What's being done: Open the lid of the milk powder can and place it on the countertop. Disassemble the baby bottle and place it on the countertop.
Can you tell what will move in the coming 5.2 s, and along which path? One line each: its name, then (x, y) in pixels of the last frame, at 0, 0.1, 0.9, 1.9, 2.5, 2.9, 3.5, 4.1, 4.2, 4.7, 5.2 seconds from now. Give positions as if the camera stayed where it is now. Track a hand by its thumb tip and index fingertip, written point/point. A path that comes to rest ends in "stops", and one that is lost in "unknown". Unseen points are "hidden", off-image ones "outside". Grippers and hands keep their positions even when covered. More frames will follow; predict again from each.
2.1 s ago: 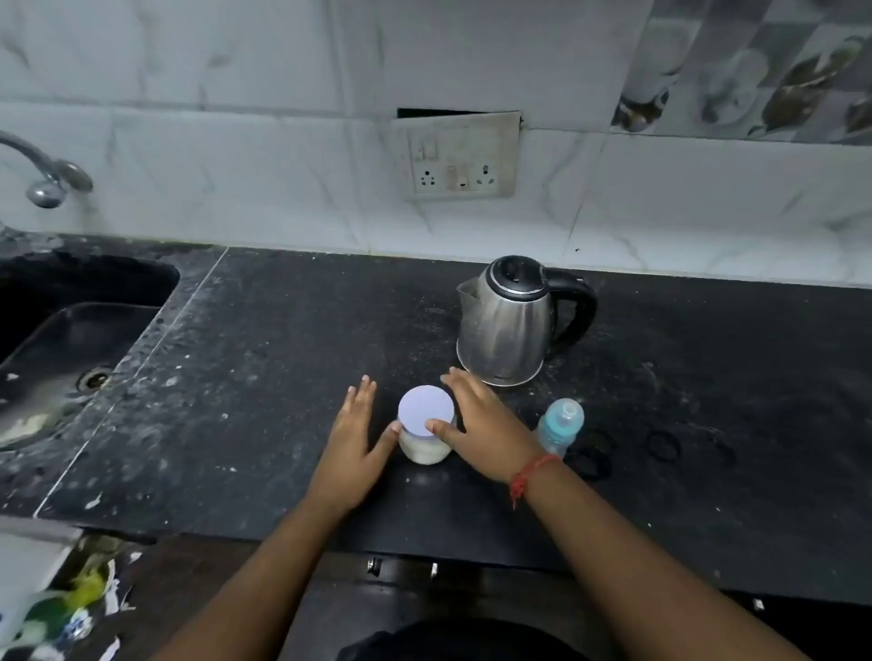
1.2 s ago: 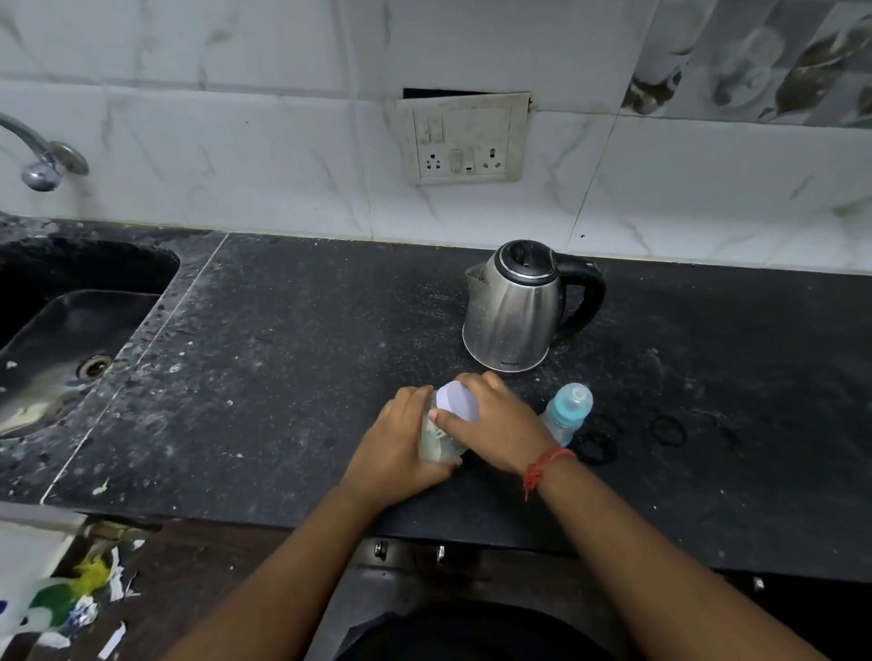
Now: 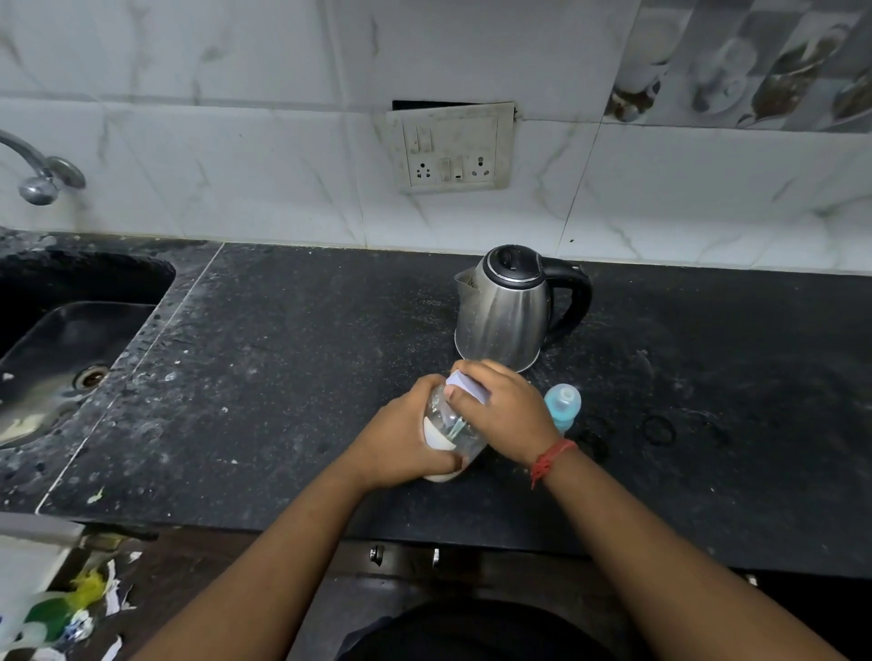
clear milk powder jar: (448, 433) (451, 434) (440, 420) (449, 415) (387, 411) (368, 414) (375, 417) stops
lavender jar lid: (467, 387) (471, 384) (455, 375) (466, 371) (460, 417) (435, 439) (457, 432) stops
clear baby bottle body: (556, 427) (556, 427) (556, 427) (556, 427) (556, 427) (556, 427) (556, 427) (551, 432) (549, 434) (525, 441) (496, 432)
clear bottle cap: (564, 398) (564, 398) (564, 398) (564, 398) (564, 398) (564, 398) (564, 398) (571, 401) (576, 399) (574, 414) (611, 389)
blue ring with nipple: (561, 410) (561, 410) (561, 410) (561, 410) (561, 410) (561, 410) (561, 410) (562, 410) (564, 409) (546, 426) (506, 403)
mint green measuring spoon: hidden hidden hidden hidden (387, 394) (368, 398) (376, 399) stops
left hand: (464, 456)/(456, 386) (462, 456)/(459, 391) (452, 444)/(440, 371) (459, 447)/(448, 371) (408, 449)/(378, 385) (391, 455)/(358, 394) (368, 422)/(329, 382) (493, 429)/(481, 378) (507, 440)/(497, 389) (525, 455)/(524, 403) (514, 454)/(501, 413)
right hand: (447, 388)/(451, 368) (453, 387)/(447, 368) (463, 388)/(443, 345) (449, 383)/(453, 341) (440, 418)/(455, 393) (435, 463)/(459, 437) (456, 423)/(474, 399) (551, 418)/(563, 391) (554, 417)/(564, 393) (537, 395)/(547, 417) (582, 388)/(602, 376)

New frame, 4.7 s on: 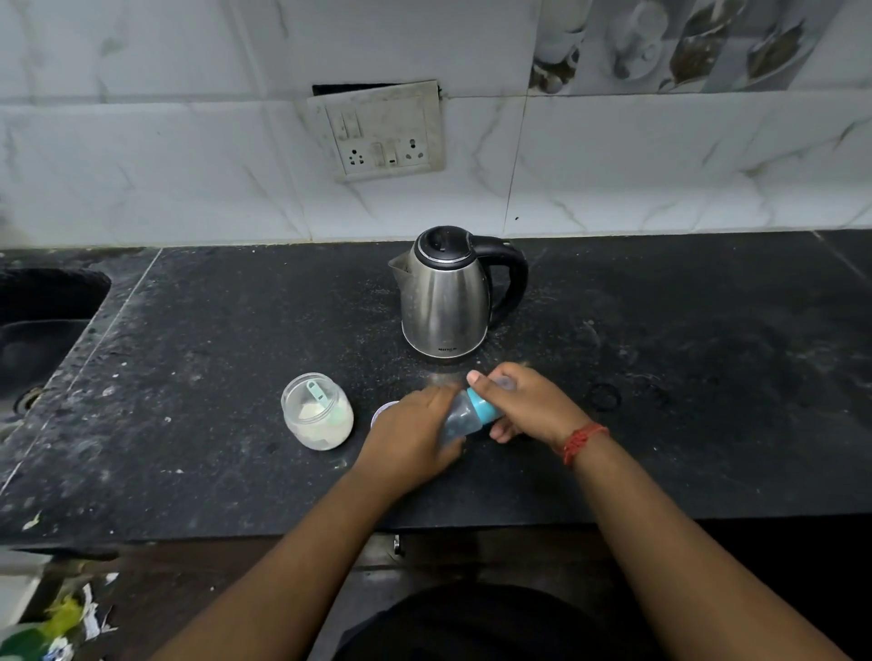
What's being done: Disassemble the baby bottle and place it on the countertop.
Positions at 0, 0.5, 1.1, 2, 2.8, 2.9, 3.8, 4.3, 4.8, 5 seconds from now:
clear baby bottle body: (456, 420) (428, 414) (431, 405) (455, 396) (447, 404) (446, 404) (441, 406) (445, 389) (455, 409) (457, 410)
clear bottle cap: (501, 388) (539, 361) (544, 384) (549, 413) stops
blue ring with nipple: (484, 403) (444, 385) (447, 376) (478, 357) (460, 358) (457, 357) (487, 342) (501, 395) (500, 418) (500, 419)
left hand: (463, 434)/(460, 383) (451, 434)/(438, 395) (454, 420)/(443, 376) (473, 418)/(473, 378) (468, 422)/(464, 393) (465, 422)/(464, 392) (464, 425)/(459, 388) (465, 415)/(448, 368) (469, 423)/(456, 395) (470, 426)/(458, 399)
right hand: (468, 373)/(483, 395) (516, 363)/(537, 349) (521, 384)/(531, 364) (445, 372)/(434, 358) (459, 362)/(464, 331) (471, 363)/(464, 334) (489, 353)/(484, 326) (489, 409)/(502, 383) (493, 428)/(504, 409) (493, 430)/(504, 411)

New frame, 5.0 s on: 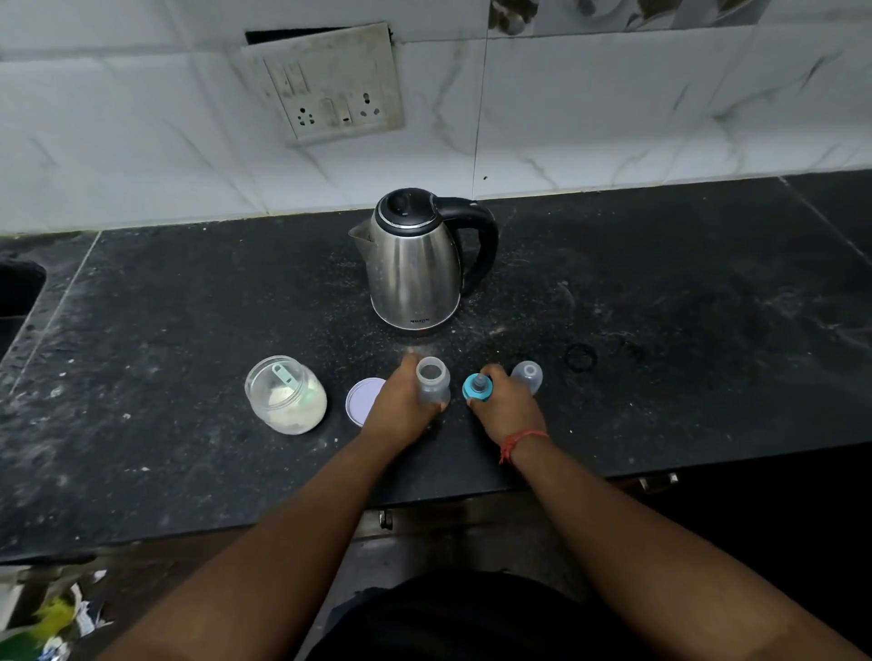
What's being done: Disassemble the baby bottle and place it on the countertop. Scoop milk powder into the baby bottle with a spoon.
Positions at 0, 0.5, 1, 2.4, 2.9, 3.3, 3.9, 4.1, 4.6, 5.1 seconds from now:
clear milk powder jar: (286, 395) (286, 395) (286, 395) (283, 398) (316, 383) (345, 389) (342, 380) (341, 382) (337, 380) (335, 389)
mint green measuring spoon: (285, 376) (285, 376) (285, 376) (295, 386) (336, 383) (361, 383) (360, 380) (359, 375) (353, 366) (354, 377)
left hand: (447, 396)/(433, 371) (436, 398)/(408, 346) (361, 369)/(327, 318) (313, 425)/(275, 368) (350, 408)/(312, 344) (380, 415)/(346, 345) (376, 405)/(336, 337) (377, 409)/(338, 342) (372, 405)/(328, 340) (374, 411)/(332, 345)
right hand: (471, 398)/(481, 379) (470, 401)/(493, 360) (403, 329)/(418, 280) (314, 382)/(311, 359) (339, 370)/(331, 349) (374, 373)/(376, 356) (367, 361)/(368, 351) (375, 367)/(376, 363) (367, 371)/(374, 373) (374, 377)/(349, 365)

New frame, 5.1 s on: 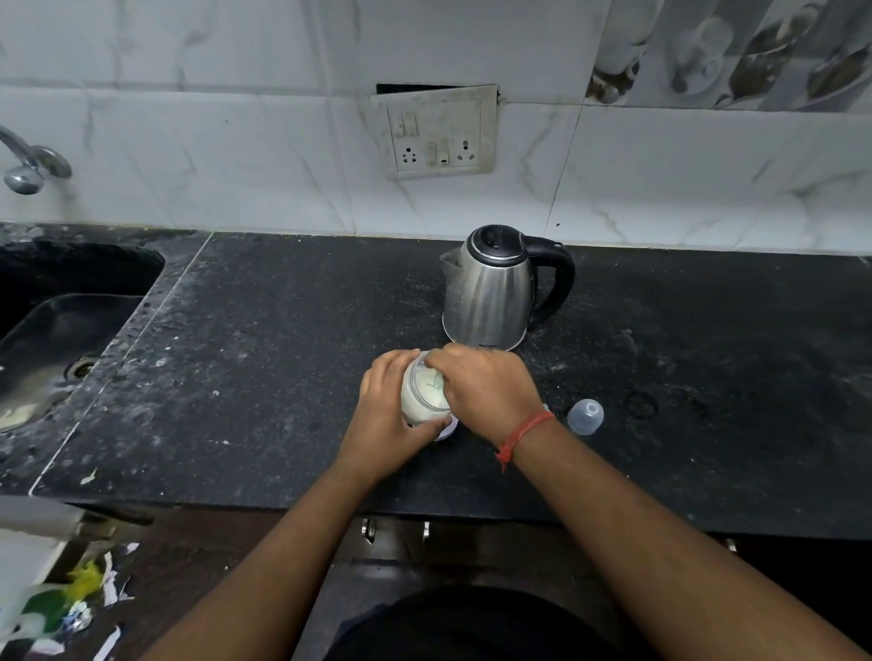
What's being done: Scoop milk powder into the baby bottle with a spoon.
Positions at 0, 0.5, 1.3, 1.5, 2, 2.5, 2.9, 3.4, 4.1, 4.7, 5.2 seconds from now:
clear milk powder jar: (422, 391) (423, 395) (404, 392) (397, 388) (369, 389) (358, 392) (365, 390) stops
clear baby bottle body: (491, 399) (491, 399) (491, 399) (491, 399) (491, 399) (491, 399) (491, 399) (491, 399) (488, 374) (461, 360) (460, 365)
mint green measuring spoon: (436, 384) (437, 391) (423, 387) (419, 379) (397, 369) (396, 364) (443, 331) (549, 341) (540, 336) (499, 338) (493, 348)
left hand: (449, 419)/(420, 352) (446, 424)/(415, 358) (424, 422)/(393, 360) (418, 419)/(385, 355) (390, 415)/(365, 364) (382, 418)/(336, 366) (416, 374)/(371, 311) (497, 419)/(484, 365) (497, 389)/(492, 352) (476, 377)/(467, 336) (476, 381)/(467, 342)
right hand: (454, 387)/(434, 373) (455, 381)/(437, 382) (451, 380)/(443, 381) (449, 377)/(442, 378) (436, 378)/(429, 370) (431, 375)/(427, 370) (479, 345)/(475, 339) (578, 358)/(577, 351) (569, 349)/(567, 344) (528, 342)/(523, 340) (515, 352)/(513, 352)

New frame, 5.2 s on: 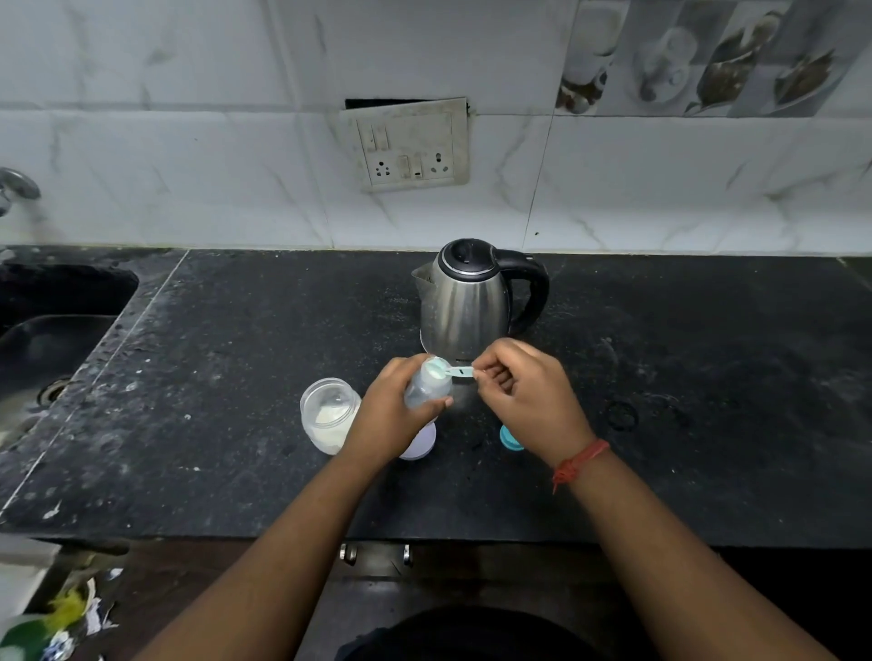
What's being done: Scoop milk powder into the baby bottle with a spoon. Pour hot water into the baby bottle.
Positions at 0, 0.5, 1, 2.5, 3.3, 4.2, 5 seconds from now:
clear baby bottle body: (428, 386) (438, 390) (464, 416) (463, 414) (463, 414) (474, 408) (411, 333)
mint green measuring spoon: (456, 371) (467, 372) (514, 360) (343, 402) stops
steel electric kettle: (465, 301) (465, 301) (465, 301) (465, 301) (465, 301) (470, 314) (496, 293)
left hand: (448, 401)/(438, 360) (459, 406)/(450, 365) (476, 431)/(473, 401) (305, 403)/(276, 363) (426, 386)/(409, 338) (481, 425)/(485, 394) (427, 347)/(419, 310)
right hand: (483, 372)/(480, 373) (496, 369)/(494, 370) (550, 371)/(548, 367) (351, 383)/(347, 380) (518, 325)/(516, 312) (530, 316)/(525, 303) (564, 303)/(573, 285)

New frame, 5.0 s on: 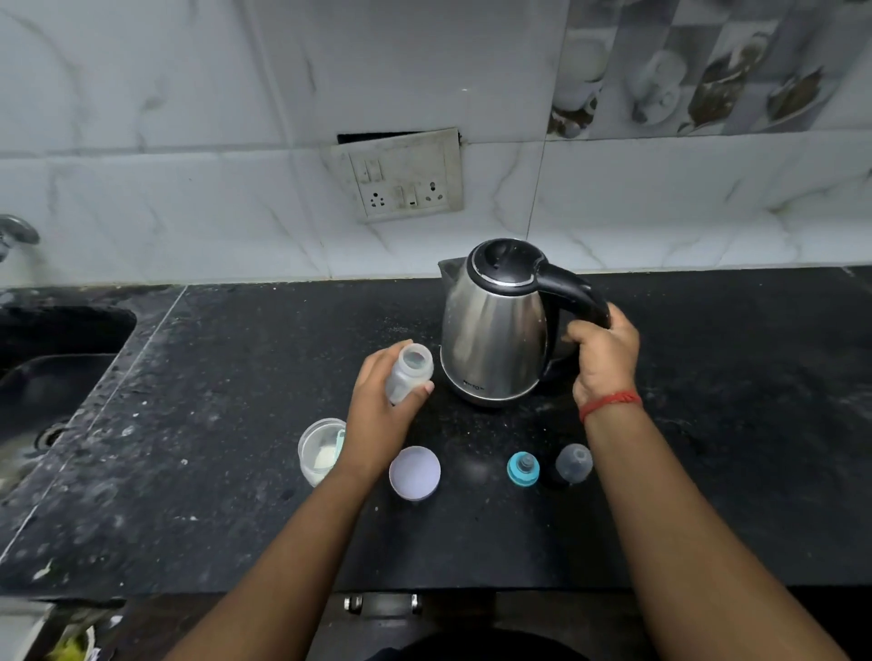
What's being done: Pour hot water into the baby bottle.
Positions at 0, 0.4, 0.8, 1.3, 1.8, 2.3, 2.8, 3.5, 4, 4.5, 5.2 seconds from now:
clear baby bottle body: (409, 373) (401, 347) (397, 367) (404, 411) (413, 435) (415, 442) (416, 444) (422, 432) (423, 412) (412, 398) (390, 399)
steel electric kettle: (496, 326) (515, 346) (521, 384) (525, 421) (539, 447) (549, 462) (552, 461) (551, 439) (550, 409) (518, 376) (460, 346)
left hand: (427, 385)/(417, 347) (420, 357)/(411, 317) (416, 379)/(405, 336) (417, 423)/(410, 376) (428, 443)/(419, 395) (433, 449)/(421, 398) (436, 449)/(423, 398) (442, 439)/(429, 392) (445, 420)/(432, 378) (436, 398)/(421, 359) (409, 405)/(394, 369)
right hand: (566, 334)/(575, 316) (598, 334)/(604, 307) (595, 346)/(610, 338) (597, 362)/(602, 353) (621, 383)/(610, 364) (636, 392)/(623, 372) (640, 385)/(623, 365) (633, 360)/(616, 343) (622, 333)/(610, 322) (600, 342)/(596, 312) (513, 344)/(515, 309)

